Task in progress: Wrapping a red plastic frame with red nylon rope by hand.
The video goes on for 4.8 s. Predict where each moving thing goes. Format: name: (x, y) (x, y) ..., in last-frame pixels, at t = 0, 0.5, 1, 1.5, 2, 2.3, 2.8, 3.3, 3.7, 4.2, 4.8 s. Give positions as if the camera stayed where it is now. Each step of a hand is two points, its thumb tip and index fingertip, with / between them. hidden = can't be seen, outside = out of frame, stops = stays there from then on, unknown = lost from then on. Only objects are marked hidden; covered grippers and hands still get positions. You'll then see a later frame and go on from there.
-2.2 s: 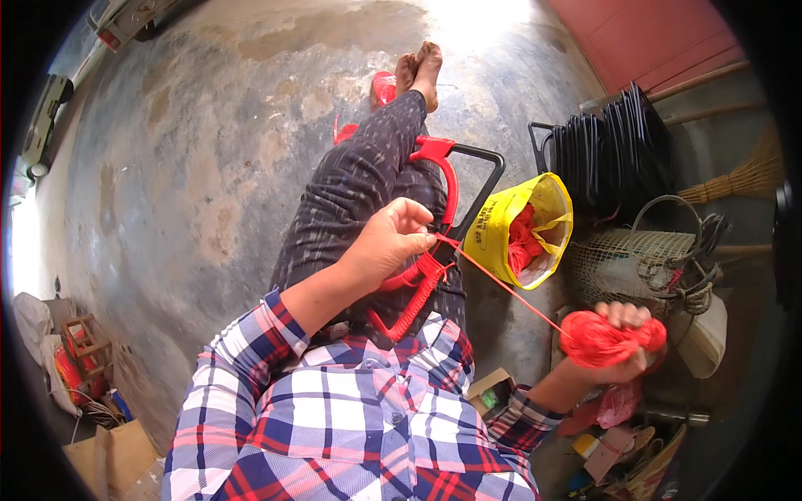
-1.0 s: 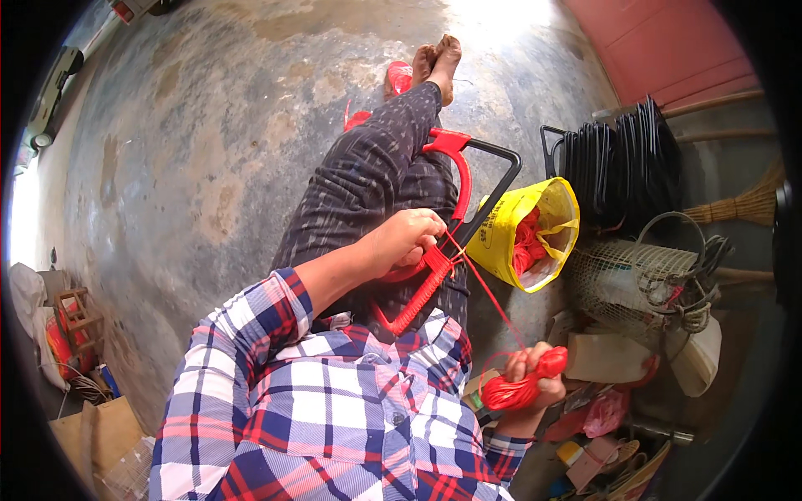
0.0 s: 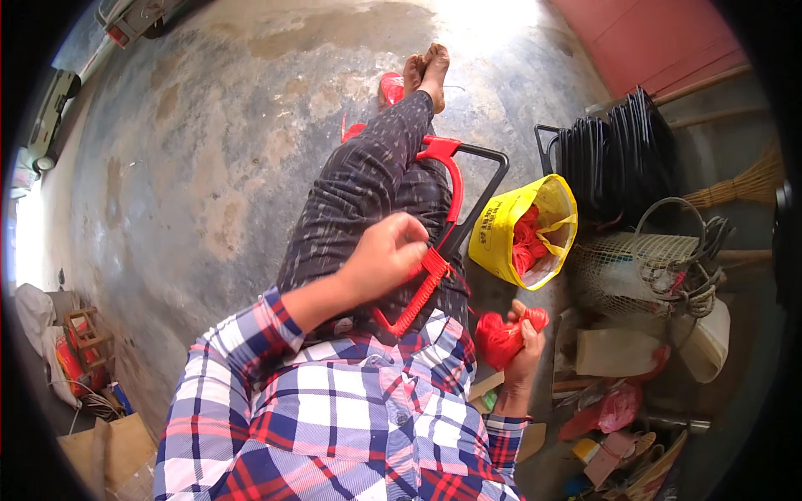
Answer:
red plastic frame with black metal bar: (446, 240) (461, 222) (453, 236) (448, 240) (445, 241) (447, 241) (448, 240) (449, 241) (451, 234) stops
bundle of red nylon rope: (506, 336) (428, 255) (441, 220) (549, 346) (478, 312) (479, 305) (449, 354) (458, 356) (429, 400) (456, 252) (493, 270)
left hand: (429, 256)/(430, 244) (417, 283)/(443, 230) (432, 221)/(438, 211) (435, 247)/(438, 250) (437, 245)/(438, 252) (438, 247)/(439, 254) (436, 243)/(443, 250) (433, 246)/(440, 244) (457, 299)/(465, 284) (438, 205)/(429, 216) (445, 230)/(437, 233)
right hand: (523, 324)/(517, 307) (501, 316)/(468, 275) (445, 243)/(460, 222) (585, 341)/(577, 323) (489, 285)/(500, 269) (470, 284)/(486, 267) (441, 347)/(454, 329) (458, 337)/(476, 319) (442, 424)/(423, 371) (449, 239)/(453, 207) (500, 295)/(522, 255)

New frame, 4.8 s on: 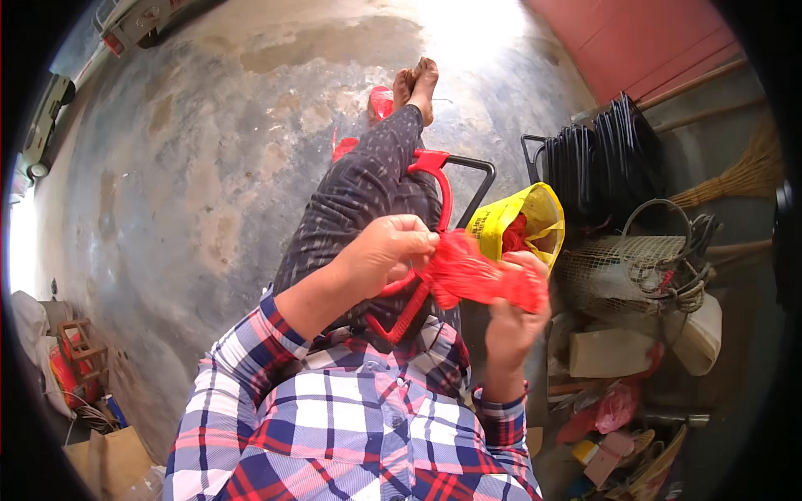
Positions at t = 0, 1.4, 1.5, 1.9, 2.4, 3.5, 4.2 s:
bundle of red nylon rope: (482, 276) (519, 374) (521, 374) (501, 333) (401, 230) (575, 346) (462, 305)
left hand: (435, 239)/(428, 242) (426, 252)/(436, 249) (426, 253)/(435, 250) (431, 272)/(429, 257) (416, 247)/(427, 209) (428, 256)/(428, 264) (428, 259)/(434, 258)
right hand: (490, 299)/(511, 260) (530, 367)/(522, 351) (529, 361)/(526, 347) (520, 315)/(513, 293) (514, 300)/(480, 278) (614, 329)/(612, 311) (452, 273)/(469, 263)

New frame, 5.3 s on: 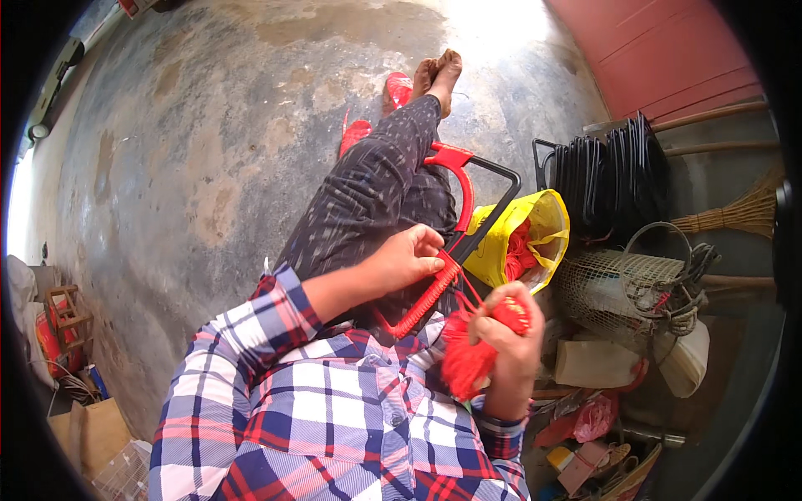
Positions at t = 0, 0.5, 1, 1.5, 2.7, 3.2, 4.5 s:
bundle of red nylon rope: (481, 344) (656, 388) (461, 264) (430, 216) (492, 308) (496, 345) (415, 201)
left hand: (444, 268)/(446, 247) (463, 305)/(467, 298) (427, 201)/(427, 220) (419, 208)/(412, 202) (432, 244)/(446, 243) (437, 245)/(448, 243) (427, 210)/(424, 204)
right hand: (482, 320)/(499, 303) (674, 382)/(675, 367) (452, 270)/(458, 242) (464, 265)/(479, 247) (493, 302)/(486, 283) (499, 338)/(497, 319) (456, 253)/(470, 229)

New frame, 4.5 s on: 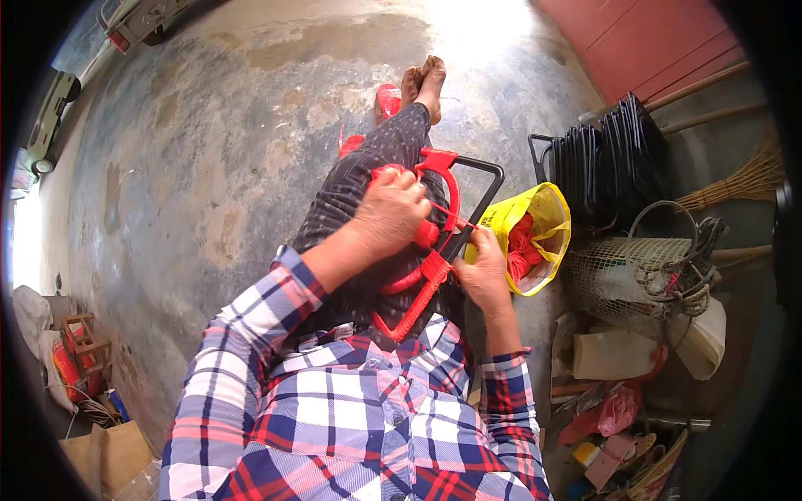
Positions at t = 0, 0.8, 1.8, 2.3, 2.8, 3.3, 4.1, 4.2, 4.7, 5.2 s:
bundle of red nylon rope: (406, 207) (600, 373) (467, 365) (479, 258) (430, 218) (492, 269) (573, 371) (593, 364) (466, 339) (393, 195)
left hand: (419, 215)/(415, 209) (442, 250)/(443, 253) (440, 260)/(440, 251) (441, 218)/(442, 224) (450, 253)/(451, 249) (444, 227)/(445, 242) (434, 253)/(446, 245) (430, 252)/(443, 243) (464, 362)/(483, 308) (409, 225)/(431, 211)
right hand: (453, 254)/(465, 229) (632, 340)/(618, 328) (489, 359)/(479, 341) (476, 273)/(483, 250) (444, 269)/(461, 232) (518, 290)/(526, 260) (602, 357)/(586, 348) (616, 363)/(608, 347) (504, 322)/(454, 299) (451, 253)/(457, 230)

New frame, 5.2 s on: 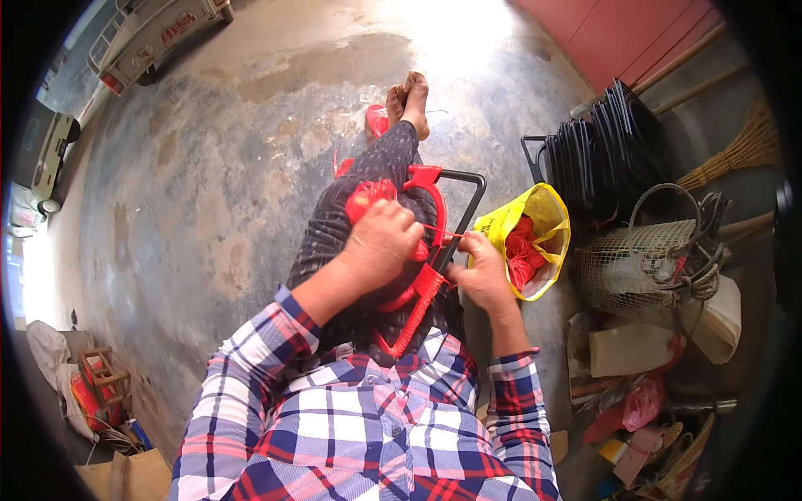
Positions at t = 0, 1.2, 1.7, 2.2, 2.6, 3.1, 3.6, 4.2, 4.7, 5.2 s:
red plastic frame with black metal bar: (437, 256) (439, 259) (436, 256) (435, 256) (434, 256) (438, 257) (438, 258) (437, 262) (435, 261) (465, 237)
bundle of red nylon rope: (382, 215) (471, 306) (483, 345) (458, 260) (432, 238) (616, 318) (480, 306) (481, 321) (475, 324) (485, 310)
left hand: (401, 244)/(420, 227) (435, 264)/(442, 259) (444, 277)/(443, 241) (430, 223)/(436, 237) (435, 263)/(436, 257) (434, 249)/(437, 249) (427, 265)/(441, 264) (428, 268)/(434, 267) (440, 264)/(443, 276) (467, 347)/(465, 338)
right hand: (446, 267)/(451, 243) (478, 299)/(470, 283) (496, 346)/(481, 339) (451, 269)/(456, 248) (436, 287)/(456, 246) (639, 320)/(638, 295) (475, 290)/(471, 279) (501, 308)/(495, 299) (493, 306)/(486, 296) (483, 320)/(476, 308)

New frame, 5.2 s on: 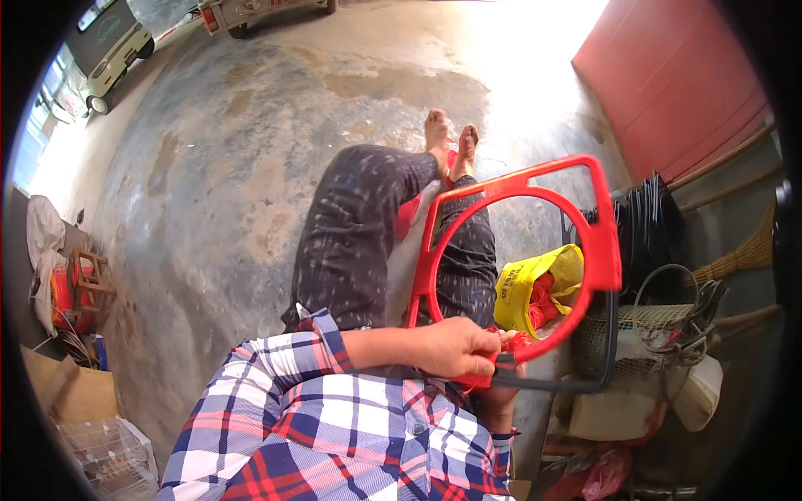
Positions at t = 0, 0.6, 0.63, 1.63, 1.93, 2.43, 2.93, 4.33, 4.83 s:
red plastic frame with black metal bar: (514, 273) (506, 280) (506, 279) (507, 234) (401, 170) (347, 237) (338, 238) (342, 245) (339, 258)
bundle of red nylon rope: (508, 344) (505, 341) (505, 341) (480, 377) (485, 361) (481, 365) (482, 360) hidden hidden
left hand: (489, 372)/(488, 364) (481, 375)/(476, 363) (482, 375)/(477, 363) (499, 366)/(496, 352) (477, 322)/(473, 309) (404, 256)/(412, 265) (404, 251)/(411, 260) (426, 269)/(425, 280) (437, 301)/(426, 314)
right hand: (504, 352)/(500, 342) (508, 350)/(501, 334) (509, 349)/(502, 335) (521, 352)/(496, 329) (495, 364)/(491, 336) (488, 366)/(483, 338) (491, 357)/(485, 331) (471, 334)/(460, 322) (480, 346)/(459, 330)

